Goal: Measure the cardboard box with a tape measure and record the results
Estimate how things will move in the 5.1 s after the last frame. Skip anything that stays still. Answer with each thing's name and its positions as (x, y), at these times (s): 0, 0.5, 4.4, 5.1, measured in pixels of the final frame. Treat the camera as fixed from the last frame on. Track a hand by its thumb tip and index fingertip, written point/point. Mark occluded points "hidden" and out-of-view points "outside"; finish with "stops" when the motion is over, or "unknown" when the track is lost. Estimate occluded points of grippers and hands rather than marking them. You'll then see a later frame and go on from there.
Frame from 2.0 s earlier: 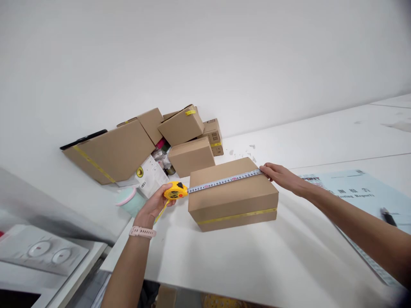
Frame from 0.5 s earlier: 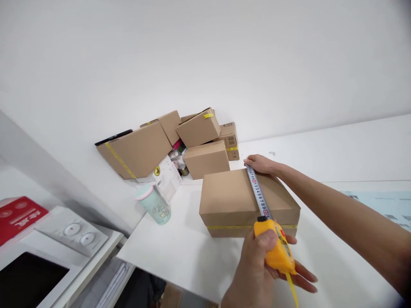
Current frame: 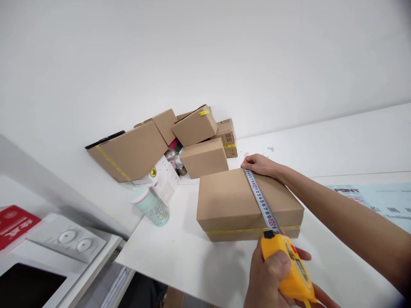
yellow tape measure: (287, 267) (193, 267) (304, 302) (258, 251)
left hand: (277, 258)/(297, 253) (202, 271)/(194, 231) outside/(283, 255) outside
right hand: (242, 167)/(248, 170) (299, 170)/(286, 173) outside outside

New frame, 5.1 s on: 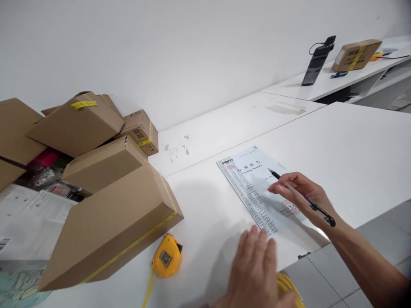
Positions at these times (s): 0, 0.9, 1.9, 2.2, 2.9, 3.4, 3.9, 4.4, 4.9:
black and clear pen: (302, 198) (296, 190) (289, 190) (291, 188) (288, 188) (287, 187) (287, 186) (284, 185) (284, 185)
left hand: (292, 291)/(273, 242) (299, 261)/(279, 222) (291, 255)/(279, 223) (290, 253)/(280, 224) (290, 253)/(279, 224) (290, 253)/(279, 226) stops
right hand: (276, 186)/(277, 186) (260, 193)/(265, 198) (260, 199)/(271, 207) stops

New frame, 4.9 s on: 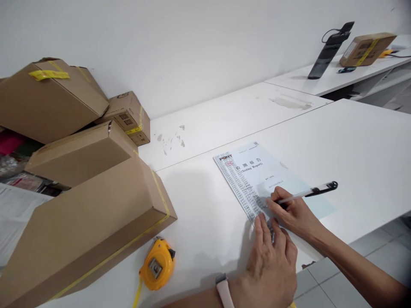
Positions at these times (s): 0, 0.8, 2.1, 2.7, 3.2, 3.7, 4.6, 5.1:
plain cardboard box with yellow tape stripe: (91, 231) (91, 231) (91, 231) (91, 231) (91, 231) (101, 237) (156, 228) (134, 250)
yellow tape measure: (158, 265) (158, 265) (158, 280) outside outside outside (39, 261) (25, 273)
black and clear pen: (305, 193) (306, 193) (265, 306) (265, 306) (265, 306) hidden hidden hidden
left hand: (296, 264)/(284, 234) (297, 265)/(283, 233) (169, 293)/(156, 260) unknown
right hand: (264, 199)/(277, 209) (265, 198)/(277, 207) (257, 218)/(252, 205) (124, 278)/(164, 257) (127, 181)/(148, 182) (138, 181)/(151, 183) (188, 172)/(197, 174) unknown

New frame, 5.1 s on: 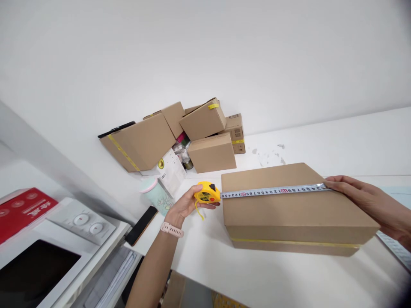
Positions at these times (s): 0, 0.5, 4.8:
plain cardboard box with yellow tape stripe: (295, 210) (297, 210) (268, 204)
yellow tape measure: (207, 194) (220, 206) hidden
left hand: (205, 183)/(214, 188) (225, 211)/(228, 203) unknown

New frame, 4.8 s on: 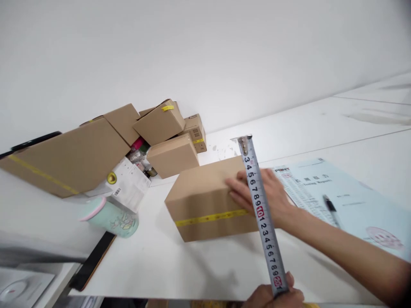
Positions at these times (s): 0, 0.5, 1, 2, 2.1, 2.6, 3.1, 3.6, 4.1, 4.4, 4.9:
plain cardboard box with yellow tape stripe: (215, 201) (209, 189) stops
yellow tape measure: hidden outside (289, 295) (240, 242) stops
black and clear pen: (332, 211) (332, 211) (332, 211) (403, 223) (408, 228) (397, 208) (395, 214) (388, 213) (398, 212) stops
right hand: (232, 187)/(227, 181) (375, 211)/(346, 197) (322, 241)/(309, 238) (357, 199)/(336, 201) (342, 206)/(339, 213) (330, 206)/(351, 222) (331, 212)/(347, 225) stops

